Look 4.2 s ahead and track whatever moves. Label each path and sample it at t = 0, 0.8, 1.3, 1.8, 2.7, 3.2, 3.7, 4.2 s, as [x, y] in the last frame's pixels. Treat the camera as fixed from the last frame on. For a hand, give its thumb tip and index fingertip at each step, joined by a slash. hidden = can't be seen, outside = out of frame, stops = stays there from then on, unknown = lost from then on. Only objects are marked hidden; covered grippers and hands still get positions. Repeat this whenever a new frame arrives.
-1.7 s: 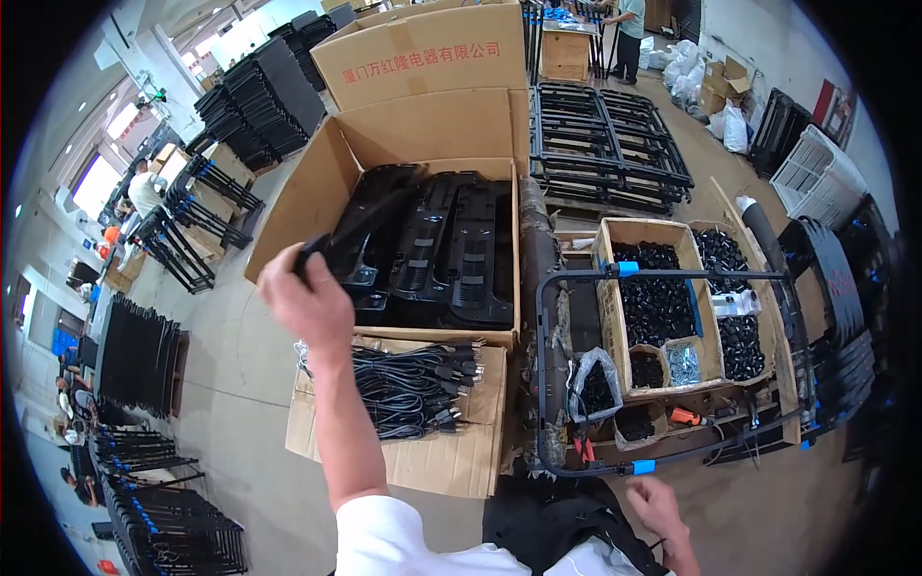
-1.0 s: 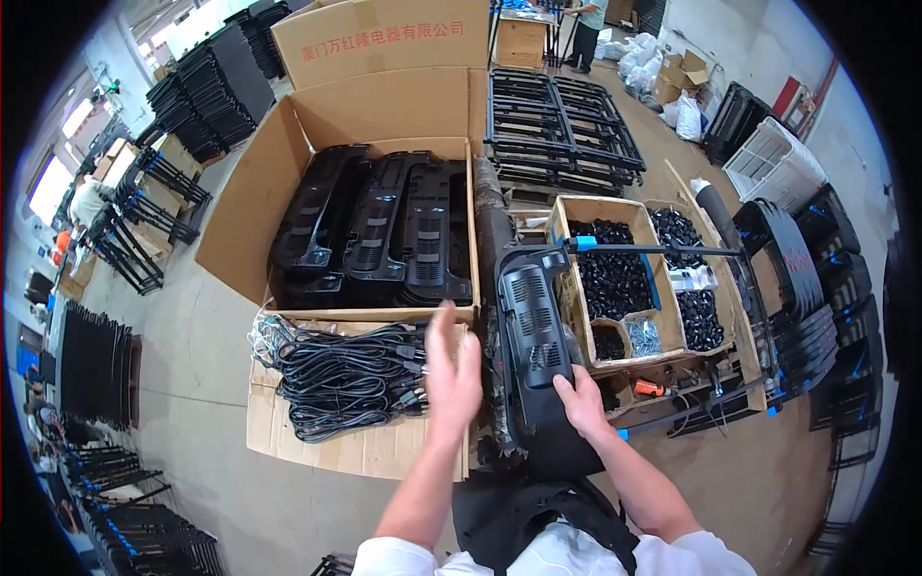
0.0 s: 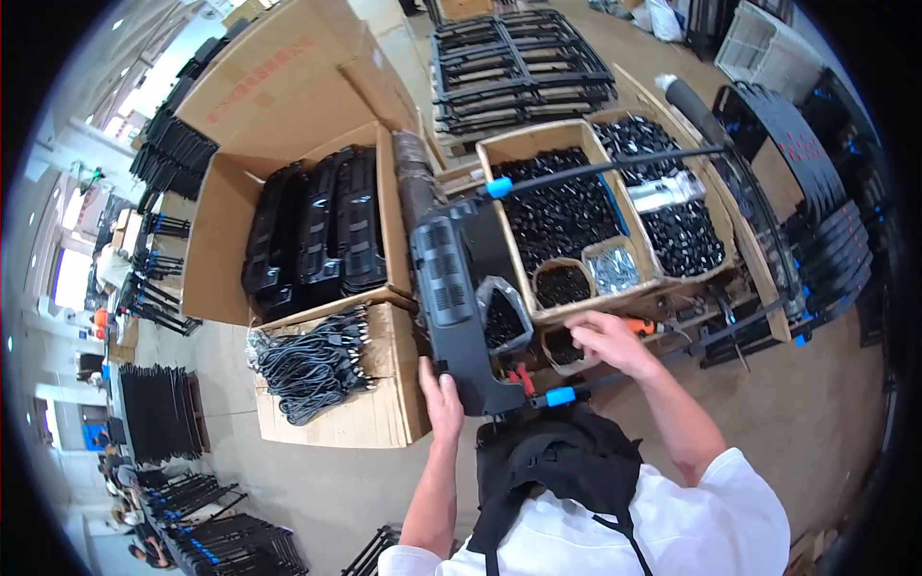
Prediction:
orange pneumatic screwdriver: [641, 327] [641, 327] [643, 335] [656, 329] [699, 352] [653, 305] [613, 317] [546, 321]
handful of small black screws: hidden hidden hidden [577, 357] [581, 338] [556, 351] [537, 346] [507, 346]
left hand: [451, 379]/[430, 358] [558, 368]/[571, 361] [585, 349]/[576, 350] [584, 344]/[585, 354] [585, 313]/[595, 316] [548, 323]/[558, 322] [520, 323]/[534, 323] [487, 326]/[501, 321]
right hand: [573, 333]/[568, 330] [629, 381]/[625, 388] [625, 329]/[617, 338] [647, 324]/[643, 328] [672, 363]/[679, 322] [623, 321]/[622, 271] [587, 335]/[584, 292] [526, 341]/[520, 301]

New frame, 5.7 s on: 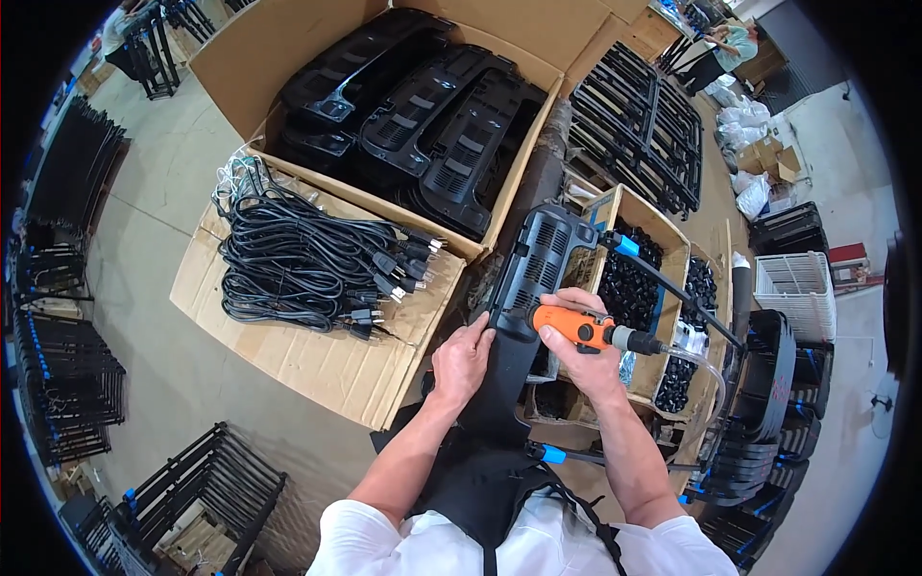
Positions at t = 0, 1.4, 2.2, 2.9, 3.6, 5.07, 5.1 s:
black vented plastic panel: [519, 310] [512, 315] [512, 315] [512, 315] [512, 315] [513, 337] [515, 337]
orange pneumatic screwdriver: [581, 328] [562, 334] [649, 438] [624, 469] [597, 482] [566, 477] [567, 477]
left hand: [491, 333]/[486, 315] [515, 373]/[528, 376] [544, 421]/[554, 417] [523, 421]/[538, 427] [511, 434]/[527, 439] [447, 396]/[458, 405] [448, 400]/[459, 409]
right hand: [544, 333]/[562, 295] [530, 339]/[541, 298] [627, 448]/[640, 413] [598, 478]/[612, 445] [567, 485]/[580, 459] [541, 481]/[544, 460] [541, 481]/[544, 461]

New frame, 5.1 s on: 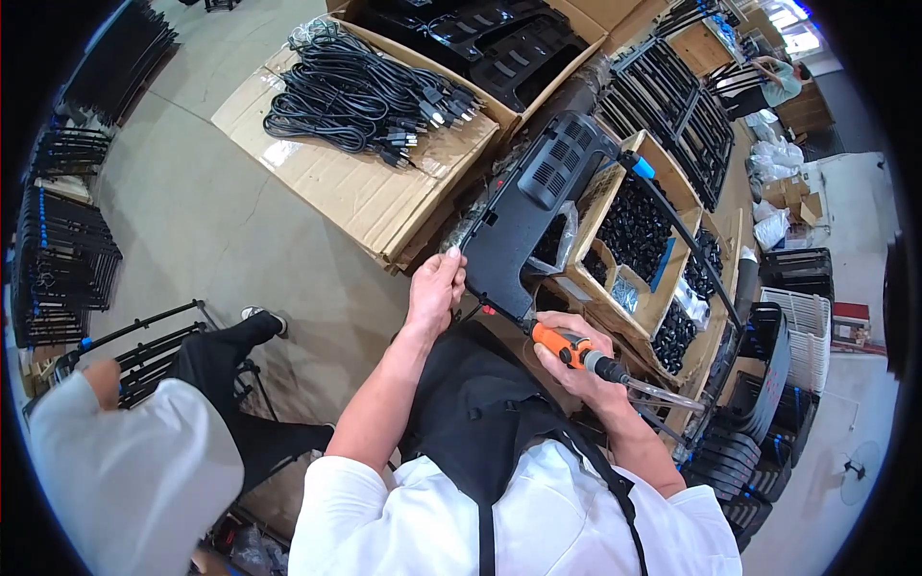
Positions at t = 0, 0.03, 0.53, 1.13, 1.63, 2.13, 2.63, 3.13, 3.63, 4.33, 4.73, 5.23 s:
orange pneumatic screwdriver: [569, 348] [570, 348] [579, 352] [572, 347] [538, 324] [531, 317] [563, 308] [576, 288] [554, 258] [525, 240] [526, 244] [535, 239]
handful of small black screws: hidden hidden hidden [491, 334] [487, 325] [483, 316] [479, 307] [489, 286] [493, 290] hidden hidden hidden
left hand: [454, 248]/[463, 263] [454, 253]/[463, 268] [491, 313]/[498, 327] [489, 306]/[501, 312] [493, 318]/[504, 325] [480, 311]/[491, 315] [475, 276]/[488, 284] [483, 257]/[496, 262] [489, 258]/[504, 268] [488, 282]/[502, 286] [486, 285]/[496, 287] [471, 254]/[482, 268]
right hand: [540, 350]/[547, 321] [540, 350]/[547, 322] [544, 355]/[552, 318] [537, 353]/[547, 314] [511, 326]/[513, 293] [505, 322]/[506, 296] [526, 318]/[538, 274] [539, 294]/[554, 253] [520, 261]/[534, 224] [497, 246]/[499, 218] [497, 251]/[500, 225] [504, 246]/[511, 206]

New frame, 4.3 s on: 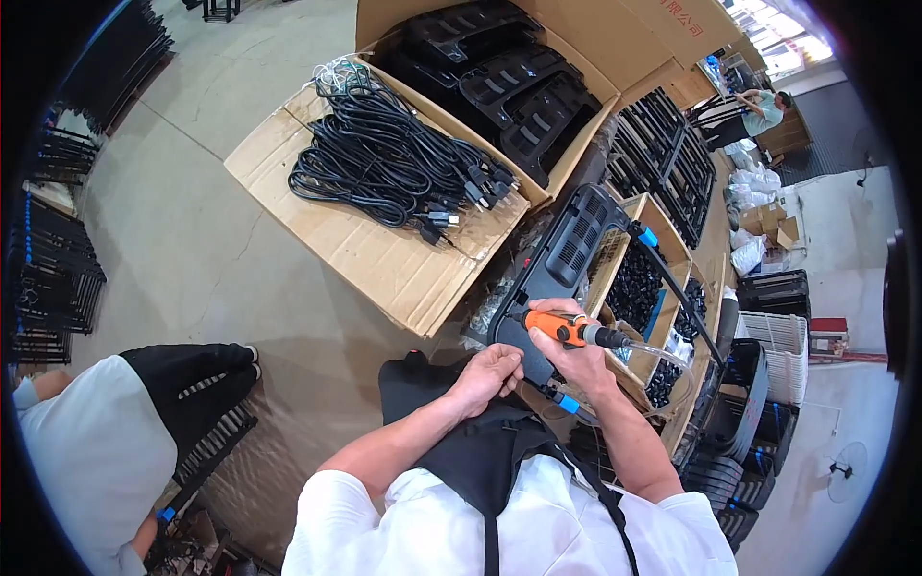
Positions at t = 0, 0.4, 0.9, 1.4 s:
orange pneumatic screwdriver: [562, 328] [560, 329] [571, 329] [687, 326]
left hand: [517, 355]/[527, 357] [515, 357]/[523, 358] [501, 328]/[510, 341] [594, 285]/[603, 293]
right hand: [536, 332]/[539, 307] [534, 335]/[538, 311] [545, 334]/[552, 299] [665, 326]/[676, 297]

